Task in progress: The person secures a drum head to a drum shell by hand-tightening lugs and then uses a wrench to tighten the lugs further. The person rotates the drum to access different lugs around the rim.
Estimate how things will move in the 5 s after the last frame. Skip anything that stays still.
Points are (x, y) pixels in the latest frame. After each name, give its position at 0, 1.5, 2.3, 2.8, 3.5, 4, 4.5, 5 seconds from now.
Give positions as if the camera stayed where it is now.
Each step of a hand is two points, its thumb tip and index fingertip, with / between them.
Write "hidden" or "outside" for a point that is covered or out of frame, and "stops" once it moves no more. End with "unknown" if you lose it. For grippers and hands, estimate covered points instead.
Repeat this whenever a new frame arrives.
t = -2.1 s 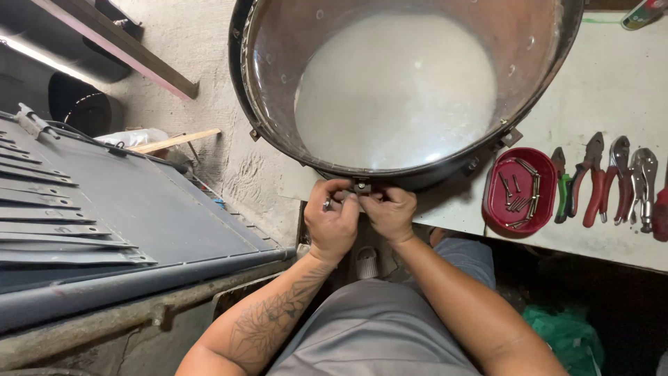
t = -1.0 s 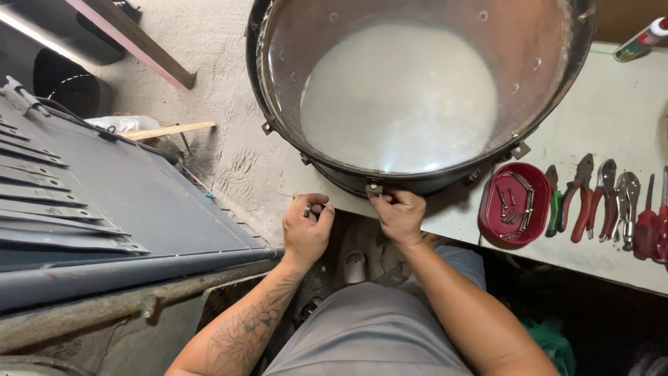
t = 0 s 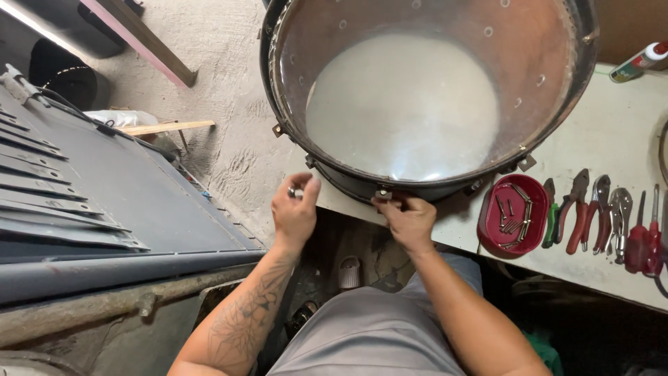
black drum with clear head: (423, 84) (410, 68) (408, 71) (402, 76) (404, 68) (396, 78) stops
small silver wrench: (293, 193) (249, 90) (278, 146) (297, 184) hidden hidden (357, 202) (360, 205)
silver tension rod: (383, 194) (285, 139) stops
left hand: (319, 176)/(314, 174) (268, 76)/(268, 80) (252, 124)/(265, 130) (273, 128)/(286, 131) (253, 61)/(283, 64) (370, 182)/(367, 162) (378, 185)/(383, 170) (382, 183)/(384, 170)
right hand: (375, 195)/(380, 204) (548, 107)/(555, 98) (560, 103)/(562, 96) (498, 140)/(523, 134) (451, 152)/(489, 160) (389, 203)/(411, 209) (390, 201)/(409, 203) (391, 205)/(409, 201)

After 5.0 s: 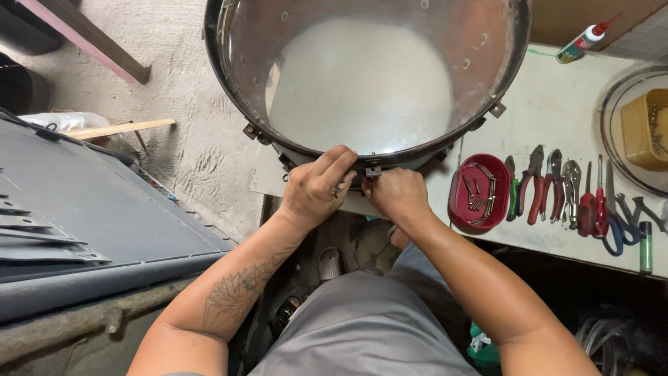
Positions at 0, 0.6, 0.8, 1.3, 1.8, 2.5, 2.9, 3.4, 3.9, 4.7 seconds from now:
black drum with clear head: (363, 63) (366, 57) (361, 61) (355, 61) (350, 71) (348, 70) (347, 76) (346, 73) (339, 73) (341, 77)
right hand: (365, 190)/(382, 185) (379, 200)/(398, 193) (427, 217)/(435, 213) (511, 197)/(509, 188) (503, 187)/(500, 183) (506, 183)/(511, 175) (501, 192)/(502, 186) (500, 190)/(500, 180) (496, 188)/(496, 175) (498, 186)/(493, 181)

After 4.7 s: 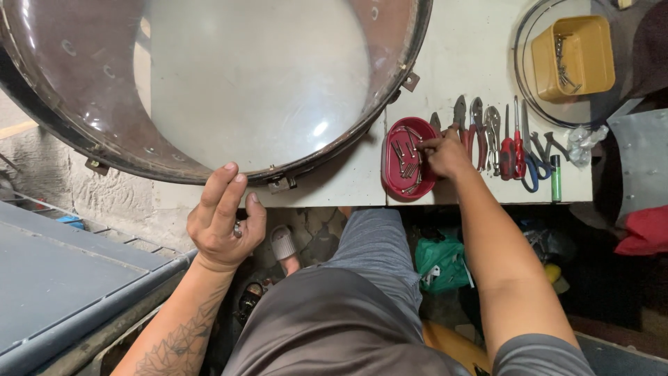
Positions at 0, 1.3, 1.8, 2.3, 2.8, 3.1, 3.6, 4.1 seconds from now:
black drum with clear head: (219, 61) (248, 33) stops
small silver wrench: (237, 229) (231, 242) (207, 253) (235, 242) (245, 243) (248, 241) (264, 237) (268, 237)
silver tension rod: (421, 153) (317, 226) (244, 214) (266, 202) (270, 202) (274, 203) (277, 197) (278, 197)
left hand: (249, 193)/(245, 177) (313, 254)/(320, 241) (245, 214)/(240, 208) (266, 204)/(263, 200) (269, 203)/(269, 204) (271, 203)/(270, 203) (278, 197)/(281, 202) (277, 197)/(282, 203)
right hand: (428, 151)/(422, 145) (326, 219)/(311, 228) (283, 191)/(289, 187) (295, 194)/(306, 173) (297, 191)/(288, 160) stops

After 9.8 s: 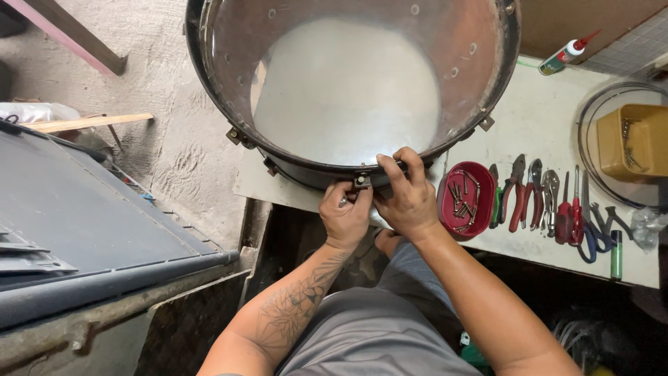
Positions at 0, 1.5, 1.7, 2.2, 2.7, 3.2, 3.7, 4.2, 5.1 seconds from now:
small silver wrench: (343, 201) (343, 200) (342, 199) (340, 197) (341, 197) (343, 200) (341, 197) (341, 198) (286, 175)
left hand: (364, 185)/(360, 190) (365, 185)/(359, 189) (363, 184)/(357, 192) (364, 184)/(356, 193) (368, 186)/(357, 189) (362, 186)/(359, 190) (365, 183)/(358, 190) (364, 187)/(356, 193) (332, 168)/(329, 170)
right hand: (373, 182)/(380, 157) (375, 182)/(380, 158) (375, 183)/(379, 158) (373, 183)/(379, 158) (374, 181)/(379, 156) (373, 182)/(380, 157) (374, 182)/(380, 157) (374, 183)/(381, 157) (409, 175)/(411, 151)

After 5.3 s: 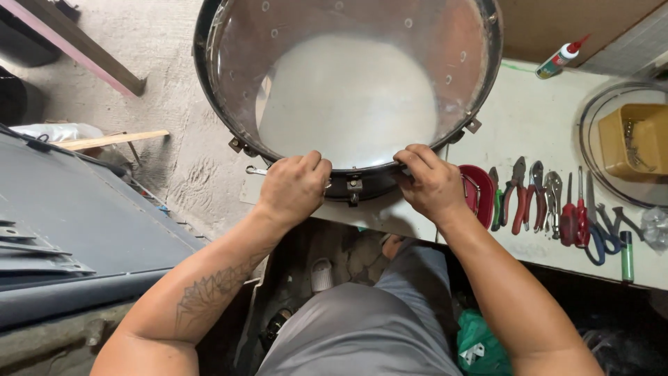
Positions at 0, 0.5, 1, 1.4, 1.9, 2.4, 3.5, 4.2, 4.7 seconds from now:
small silver wrench: (282, 175) (281, 175) (279, 175) (284, 171) (283, 171) (283, 170) (284, 170) (226, 176) (231, 158)
left hand: (319, 176)/(319, 175) (323, 176)/(322, 176) (330, 178)/(330, 176) (335, 179)/(334, 177) (335, 178)/(334, 177) (335, 178)/(333, 177) (337, 177)/(335, 177) (245, 158)/(223, 147) (258, 146)/(236, 141)
right hand: (393, 170)/(398, 158) (396, 165)/(398, 156) (356, 190)/(363, 193) (365, 192)/(364, 187) (366, 190)/(369, 185) (367, 189)/(371, 185) (366, 187)/(368, 186) (520, 114)/(528, 108) (473, 97)/(475, 93)

